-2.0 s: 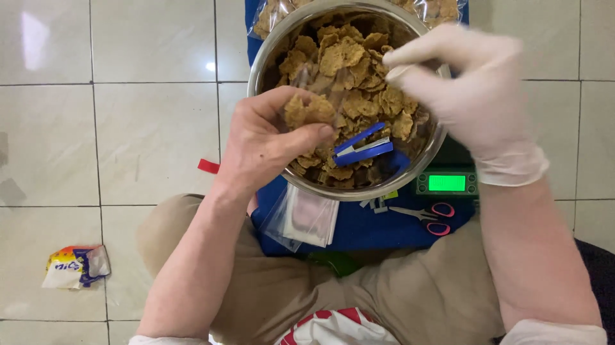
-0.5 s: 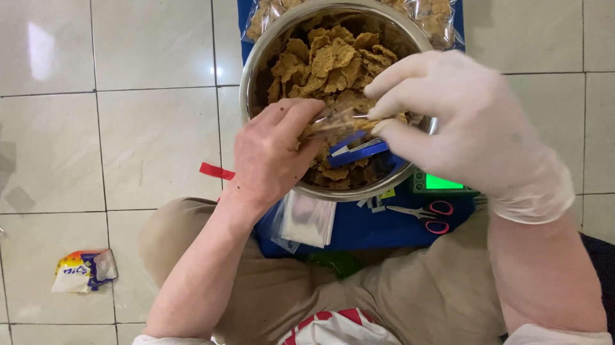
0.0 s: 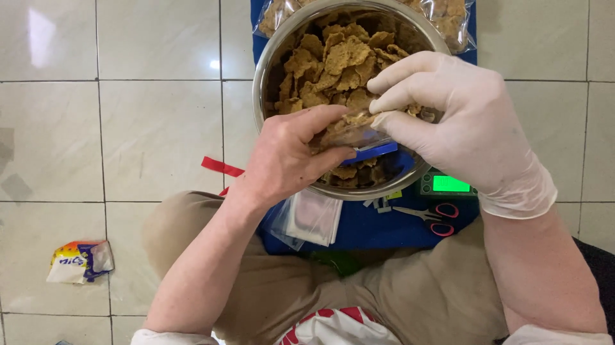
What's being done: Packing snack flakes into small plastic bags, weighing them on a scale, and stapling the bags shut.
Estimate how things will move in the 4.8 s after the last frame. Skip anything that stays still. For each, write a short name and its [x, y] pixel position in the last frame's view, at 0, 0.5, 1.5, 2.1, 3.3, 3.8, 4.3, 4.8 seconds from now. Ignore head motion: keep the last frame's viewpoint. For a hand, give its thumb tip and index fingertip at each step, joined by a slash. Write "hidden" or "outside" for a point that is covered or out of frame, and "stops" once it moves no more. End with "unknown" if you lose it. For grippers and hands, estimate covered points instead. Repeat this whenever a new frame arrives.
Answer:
small clear plastic bag of flakes: [344, 134] [353, 130] [354, 120] [344, 126] [314, 94] [340, 112] [341, 143] [338, 124]
large snack flake: hidden hidden hidden hidden [379, 89] [404, 61] [348, 132] [336, 121]
left hand: [343, 155]/[349, 111] [359, 158]/[361, 120] [355, 154]/[360, 102] [362, 157]/[365, 109] [330, 132]/[323, 84] [338, 144]/[342, 100] [352, 168]/[358, 126] [355, 155]/[360, 122]
right hand: [389, 122]/[380, 112] [398, 106]/[383, 94] [384, 100]/[372, 88] [370, 121]/[364, 108] [388, 92]/[388, 88] [418, 63]/[420, 57] [363, 134]/[358, 129] [366, 137]/[353, 105]

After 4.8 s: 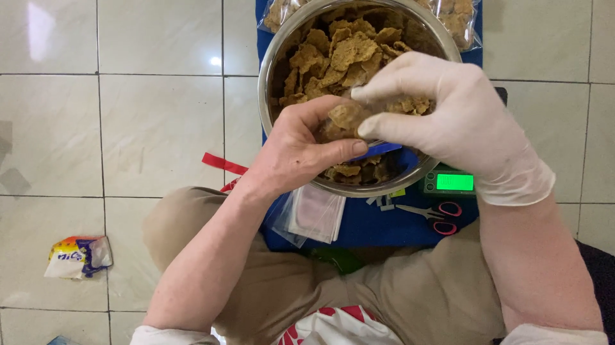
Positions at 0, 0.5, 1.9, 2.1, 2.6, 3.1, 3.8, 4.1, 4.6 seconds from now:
small clear plastic bag of flakes: [344, 121] [347, 151] [342, 146] [359, 129] [535, 94] [465, 122] [460, 128] stops
left hand: [362, 151]/[367, 118] [355, 127]/[366, 113] [349, 116]/[348, 111] [337, 118]/[340, 79] [297, 100]/[294, 74] [308, 104]/[303, 78] [307, 100]/[298, 77] stops
right hand: [374, 133]/[361, 100] [376, 129]/[380, 125] [359, 128]/[357, 121] [391, 121]/[385, 113] [589, 86]/[591, 81] [503, 120]/[496, 116] [548, 121]/[551, 127] [546, 126]/[557, 130] [547, 120]/[544, 130]

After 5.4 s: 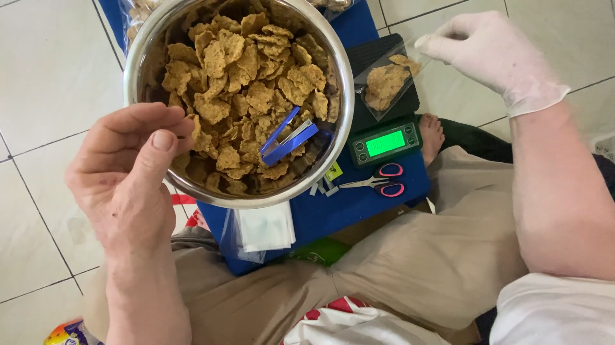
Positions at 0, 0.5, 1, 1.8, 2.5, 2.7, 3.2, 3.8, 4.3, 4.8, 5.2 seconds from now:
small clear plastic bag of flakes: [388, 81] [410, 75] [330, 127] [252, 142] [253, 151] [254, 146] [235, 123] [180, 108] stops
snack flake: hidden hidden hidden hidden [241, 145] [240, 137] [266, 89] hidden hidden hidden hidden
left hand: [169, 136]/[153, 111] [196, 141]/[180, 114] [293, 207]/[240, 108] [239, 172]/[231, 144] [251, 174]/[244, 131] [247, 167]/[242, 136] [220, 159]/[209, 124] [164, 152]/[141, 113] [156, 156]/[131, 118] stops
right hand: [428, 47]/[440, 50] [455, 45]/[453, 40] [375, 114]/[375, 102] [274, 143]/[255, 118] [269, 139]/[257, 132] [269, 126]/[260, 123] [282, 67]/[282, 73] [266, 115]/[264, 115] [266, 115]/[272, 118] [248, 113]/[243, 111] [247, 125]/[251, 123]

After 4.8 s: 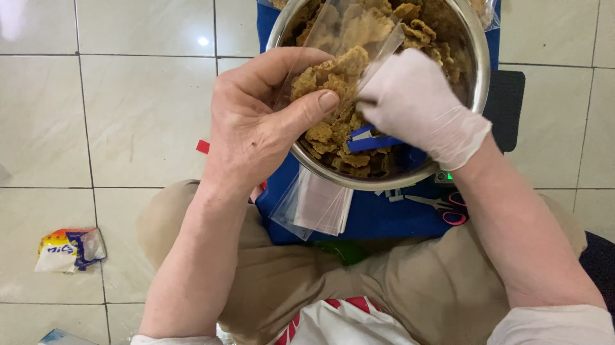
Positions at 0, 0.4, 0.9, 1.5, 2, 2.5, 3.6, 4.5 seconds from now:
small clear plastic bag of flakes: [332, 67] [334, 68] [361, 92] [356, 123] [380, 122] [553, 76] [476, 114] [476, 114]
snack flake: hidden hidden [429, 39] [382, 121] hidden hidden hidden hidden
left hand: [333, 104]/[327, 61] [335, 104]/[328, 62] [350, 123]/[353, 85] [365, 137]/[371, 104] [385, 151]/[388, 87] [353, 118]/[350, 76] [352, 122]/[351, 85] [354, 127]/[355, 88]
right hand: [364, 97]/[361, 94] [358, 108]/[364, 108] [448, 48]/[434, 37] [409, 116]/[393, 112] [436, 119]/[426, 102] [609, 76]/[600, 79] [555, 96]/[547, 104] [541, 90]/[538, 99]

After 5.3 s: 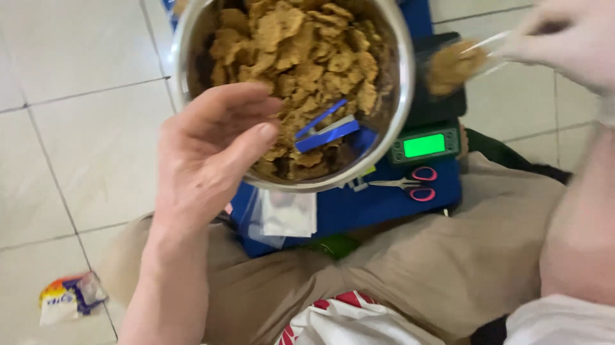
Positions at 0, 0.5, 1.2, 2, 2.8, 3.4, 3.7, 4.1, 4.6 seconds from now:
small clear plastic bag of flakes: [459, 65] [361, 110] [177, 87] [174, 82] [186, 82] [179, 76] [190, 80] [254, 99] [285, 135]
small snack flake: hidden hidden hidden hidden hidden hidden hidden [311, 14] [287, 138]
left hand: [273, 135]/[265, 89] [296, 182]/[253, 71] [188, 130]/[153, 80] [183, 128]/[145, 74] [200, 125]/[168, 72] [186, 129]/[154, 73] [196, 130]/[171, 77] [262, 146]/[246, 94] [298, 160]/[294, 111]
right hand: [511, 50]/[514, 45] [439, 93]/[439, 83] [287, 110]/[292, 103] [294, 107]/[294, 102] [281, 107]/[287, 105] [268, 106]/[281, 103] [277, 100]/[275, 95] [331, 14]/outside [314, 106]/[323, 118]

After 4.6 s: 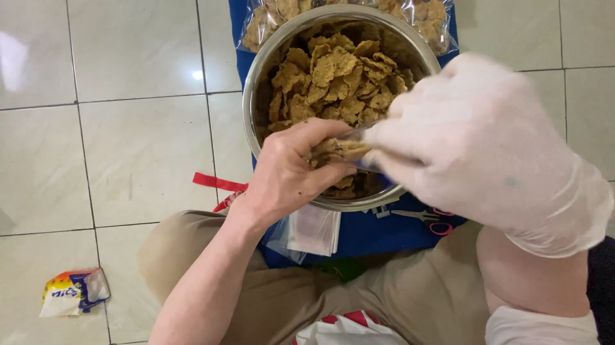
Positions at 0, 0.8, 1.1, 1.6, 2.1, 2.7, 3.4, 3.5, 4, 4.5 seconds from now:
small clear plastic bag of flakes: [336, 151] [354, 148] [338, 152] [339, 156] [326, 168] [318, 167] stops
left hand: [345, 173]/[350, 132] [340, 147]/[340, 114] [312, 123]/[325, 119] [318, 126]/[323, 120] [312, 130]/[316, 123] [295, 130]/[304, 123] [292, 139]/[296, 131] [291, 141]/[296, 134] [298, 143]/[301, 131] [293, 137]/[299, 129]
right hand: [383, 127]/[389, 137] [377, 139]/[367, 115] [364, 131]/[356, 123] [359, 122]/[353, 104] [344, 135]/[339, 118] [338, 136]/[334, 119] [338, 137]/[333, 128] [340, 137]/[333, 130] [336, 140]/[333, 123] [334, 135]/[325, 128]

